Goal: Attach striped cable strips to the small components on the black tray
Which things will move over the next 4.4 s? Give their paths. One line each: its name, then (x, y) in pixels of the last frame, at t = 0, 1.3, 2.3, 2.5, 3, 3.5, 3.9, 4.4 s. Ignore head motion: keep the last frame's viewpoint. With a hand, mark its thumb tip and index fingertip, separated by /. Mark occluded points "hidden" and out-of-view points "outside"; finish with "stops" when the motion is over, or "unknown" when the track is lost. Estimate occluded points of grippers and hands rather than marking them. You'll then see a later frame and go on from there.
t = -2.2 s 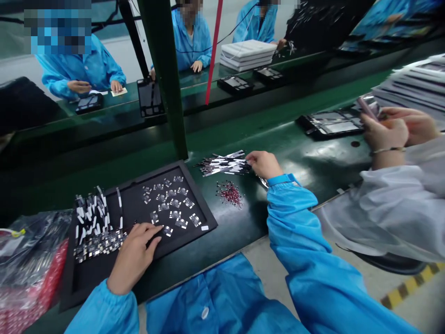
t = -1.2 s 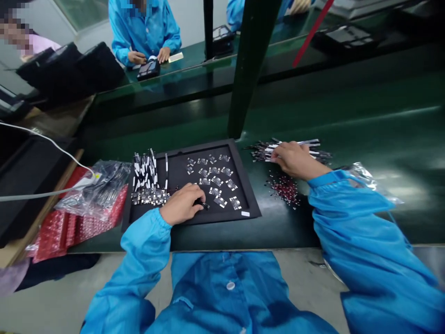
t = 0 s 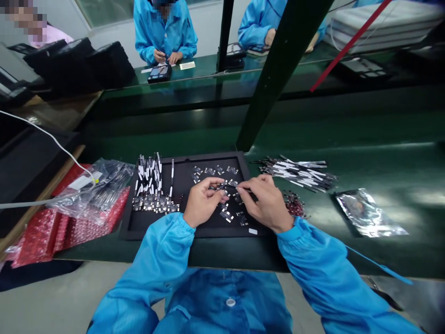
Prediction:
small circuit board: (222, 192) (226, 192) (228, 193) (229, 194) (230, 192) stops
left hand: (229, 192)/(224, 183) (228, 191)/(226, 188) (230, 196)/(232, 194) (230, 197)/(233, 195) (230, 198)/(234, 195) (228, 198)/(237, 197) (227, 198)/(235, 184) (228, 199)/(238, 178)
right hand: (240, 190)/(238, 192) (241, 193)/(237, 195) (234, 198)/(237, 198) (234, 198)/(237, 198) (236, 197)/(237, 197) (236, 196)/(233, 194) (237, 197)/(232, 197) (238, 197)/(236, 202)

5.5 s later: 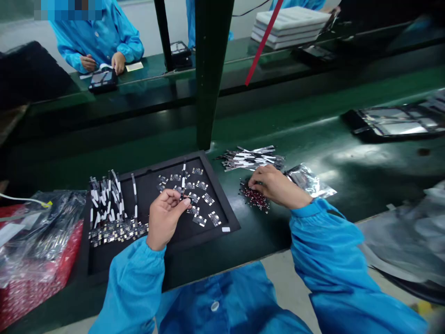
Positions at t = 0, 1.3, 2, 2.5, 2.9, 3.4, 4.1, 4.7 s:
small circuit board: (184, 198) (190, 202) (191, 203) (192, 204) (194, 208) (195, 213) (149, 218) (126, 228)
black and white cable strip: (184, 178) (183, 185) (183, 186) (186, 188) (187, 190) (189, 191) (144, 193) (119, 201)
tiny red-wired component: (250, 184) (197, 204) (196, 205) (197, 206) (198, 209) (199, 215) (156, 219) (134, 227)
left hand: (189, 199)/(180, 199) (195, 204)/(188, 202) (196, 205)/(189, 205) (196, 206)/(191, 205) (199, 208)/(193, 207) (201, 214)/(191, 214) (153, 217)/(145, 203) (129, 220)/(124, 209)
right hand: (253, 184)/(249, 187) (200, 205)/(197, 208) (202, 205)/(198, 210) (199, 206)/(197, 209) (198, 210)/(200, 213) (199, 217)/(202, 219) (205, 204)/(202, 197) (219, 184)/(218, 181)

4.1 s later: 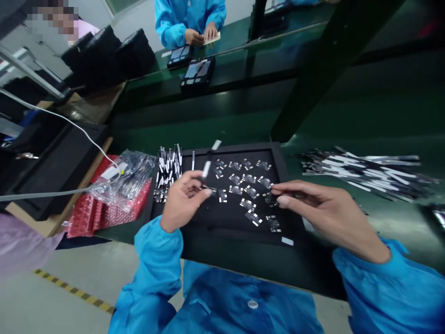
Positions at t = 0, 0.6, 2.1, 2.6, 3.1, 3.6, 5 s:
small circuit board: (208, 191) (184, 193) hidden hidden hidden hidden hidden
black and white cable strip: (208, 166) (182, 167) hidden hidden hidden hidden hidden
tiny red-wired component: (214, 194) (190, 194) hidden hidden hidden hidden hidden
small circuit board: (222, 196) (222, 196) (262, 188) (260, 190) (254, 188) (256, 190) (261, 192)
black and white cable strip: hidden hidden (391, 153) (316, 184) (278, 196) (280, 193) (272, 195)
left hand: (213, 192)/(206, 176) (188, 187)/(184, 176) (251, 185)/(266, 179) (255, 189)/(257, 185) (257, 187)/(251, 183) (259, 193)/(253, 189) (255, 197)/(264, 196)
right hand: (277, 198)/(272, 189) (307, 182)/(304, 177) (373, 153)/(373, 151) (301, 185)/(296, 184) (266, 193)/(266, 198) (267, 191)/(270, 196) (271, 194)/(265, 194)

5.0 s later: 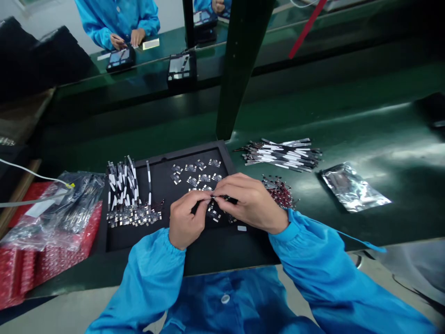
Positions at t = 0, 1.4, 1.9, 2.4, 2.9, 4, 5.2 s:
small circuit board: (210, 196) (197, 187) (192, 186) (194, 188) (206, 194) (209, 196) (210, 198)
black and white cable strip: (220, 197) (233, 184) (191, 164) (191, 171) (201, 174) (204, 177) (204, 179)
tiny red-wired component: hidden hidden (272, 170) (270, 163) (218, 194) (217, 195) (216, 200)
left hand: (207, 201)/(214, 199) (200, 191)/(197, 183) (197, 188)/(191, 185) (200, 190)/(195, 187) (207, 198)/(210, 200) (212, 198)/(202, 191) (212, 199)/(204, 185)
right hand: (218, 196)/(214, 197) (289, 154)/(282, 152) (272, 168)/(271, 171) (271, 162)/(270, 165) (222, 194)/(216, 186) (220, 198)/(219, 201) (220, 202)/(219, 206)

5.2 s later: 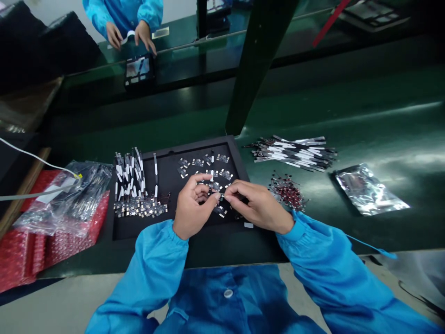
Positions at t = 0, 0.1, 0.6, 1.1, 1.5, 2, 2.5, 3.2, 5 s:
small circuit board: (218, 192) (218, 192) (218, 194) (219, 193) (219, 195) (219, 198) (139, 207) hidden hidden
black and white cable strip: (212, 173) (213, 172) (213, 172) (212, 172) (214, 173) (213, 177) (136, 178) hidden hidden
tiny red-wired component: (224, 195) (224, 195) (225, 196) (224, 195) (224, 198) (223, 201) (146, 209) hidden hidden
small circuit board: (183, 173) (183, 173) (183, 173) (183, 173) (183, 173) (183, 173) (183, 173) (183, 171) (190, 183)
left hand: (220, 194)/(212, 179) (220, 195)/(214, 179) (221, 196)/(215, 179) (223, 194)/(212, 180) (225, 195)/(213, 179) (224, 200)/(218, 185) (144, 201)/(137, 190) (184, 177)/(186, 171) (200, 185)/(196, 168)
right hand: (228, 197)/(227, 201) (228, 197)/(229, 202) (228, 198)/(231, 204) (227, 196)/(227, 201) (225, 198)/(227, 202) (223, 200)/(225, 203) (243, 179)/(242, 173) (299, 155)/(294, 154) unknown

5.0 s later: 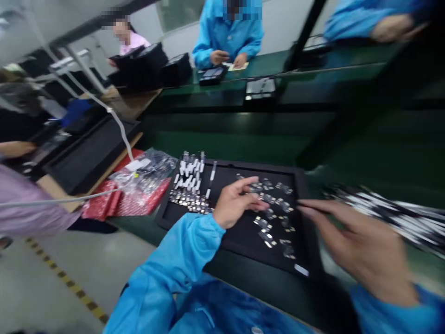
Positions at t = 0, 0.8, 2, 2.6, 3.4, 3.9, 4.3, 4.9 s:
small circuit board: (254, 192) (272, 203) (280, 205) stops
left hand: (267, 197)/(261, 181) (283, 209)/(277, 202) (283, 208)/(282, 207) (282, 211)/(285, 211) (285, 210)/(284, 207) stops

